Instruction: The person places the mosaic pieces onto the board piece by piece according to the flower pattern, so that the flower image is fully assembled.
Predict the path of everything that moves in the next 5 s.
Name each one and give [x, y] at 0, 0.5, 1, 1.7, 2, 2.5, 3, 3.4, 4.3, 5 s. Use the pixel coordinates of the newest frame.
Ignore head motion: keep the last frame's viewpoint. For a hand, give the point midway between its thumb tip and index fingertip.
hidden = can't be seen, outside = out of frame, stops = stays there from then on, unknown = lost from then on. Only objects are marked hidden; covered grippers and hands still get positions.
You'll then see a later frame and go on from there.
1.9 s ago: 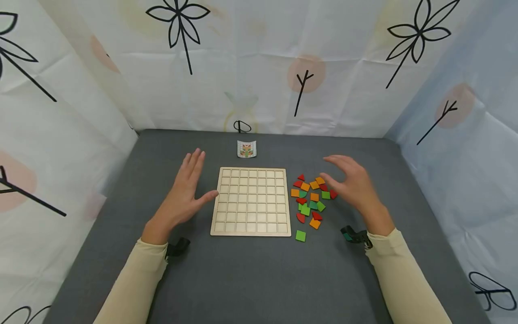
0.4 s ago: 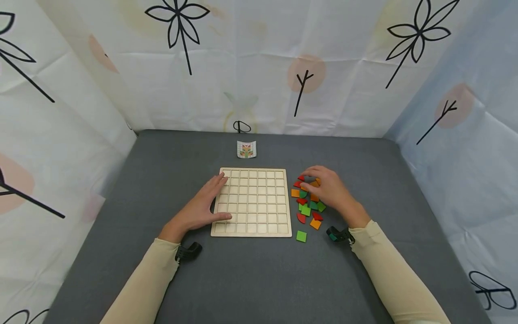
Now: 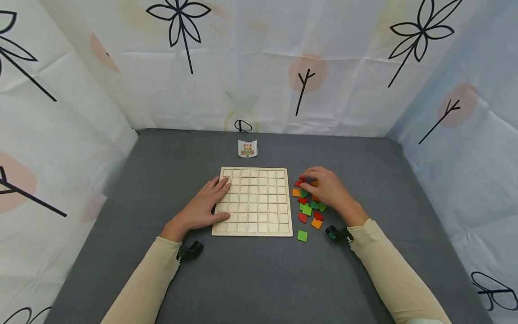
red quarter-circle mosaic piece: [299, 184] [299, 184] [299, 183] [297, 181] [297, 181] [296, 180] [295, 179] [291, 178] [280, 177] [272, 178]
right hand: [299, 183] [298, 186] [298, 186] [296, 185] [295, 184] [295, 183] [294, 181] [289, 182] [279, 179] [271, 180]

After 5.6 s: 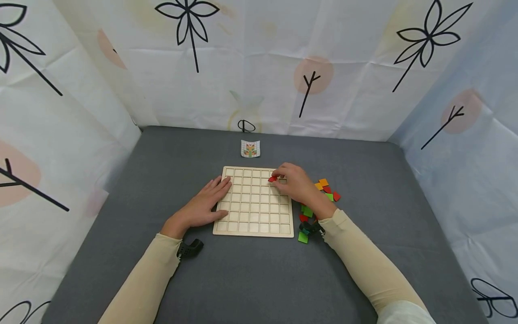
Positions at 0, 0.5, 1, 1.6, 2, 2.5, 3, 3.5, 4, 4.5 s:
right hand: [270, 182] [269, 182] [267, 182] [265, 182] [264, 183] [263, 184] [264, 184] [265, 184] [274, 179] [281, 177]

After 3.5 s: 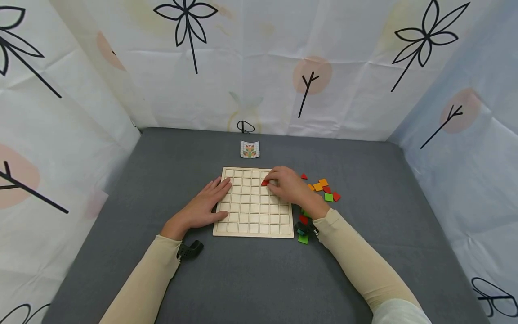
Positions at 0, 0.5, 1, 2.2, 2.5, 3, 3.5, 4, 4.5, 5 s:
right hand: [265, 184] [274, 180] [280, 177] [299, 173] [302, 174] [303, 176] [303, 177] stops

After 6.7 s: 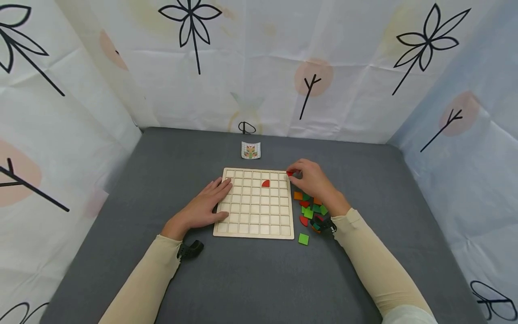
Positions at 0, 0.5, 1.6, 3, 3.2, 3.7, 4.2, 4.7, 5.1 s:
red triangle mosaic piece: [290, 173] [284, 173] [276, 174] [263, 177] [262, 178] [258, 180] stops
right hand: [287, 177] [281, 176] [273, 177] [260, 180] [258, 181] [254, 183] stops

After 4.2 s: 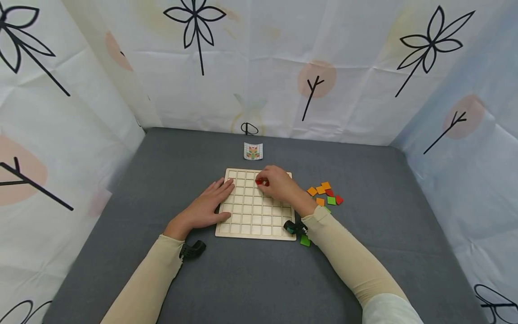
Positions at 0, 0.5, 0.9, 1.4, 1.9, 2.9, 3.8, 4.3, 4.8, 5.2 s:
right hand: [255, 185] [255, 184] [255, 184] [256, 183] [267, 180] [298, 187] [308, 201] [307, 209] stops

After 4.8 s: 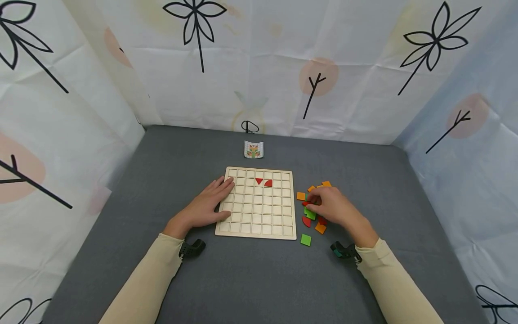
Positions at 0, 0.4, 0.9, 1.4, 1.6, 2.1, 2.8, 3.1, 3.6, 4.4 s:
red quarter-circle mosaic piece: [306, 203] [306, 202] [304, 194] [296, 187] [289, 184] [280, 181] [269, 178] [264, 178] [260, 178] [251, 178]
right hand: [307, 207] [306, 206] [303, 199] [293, 191] [287, 188] [277, 185] [264, 182] [261, 181] [256, 181] [248, 181]

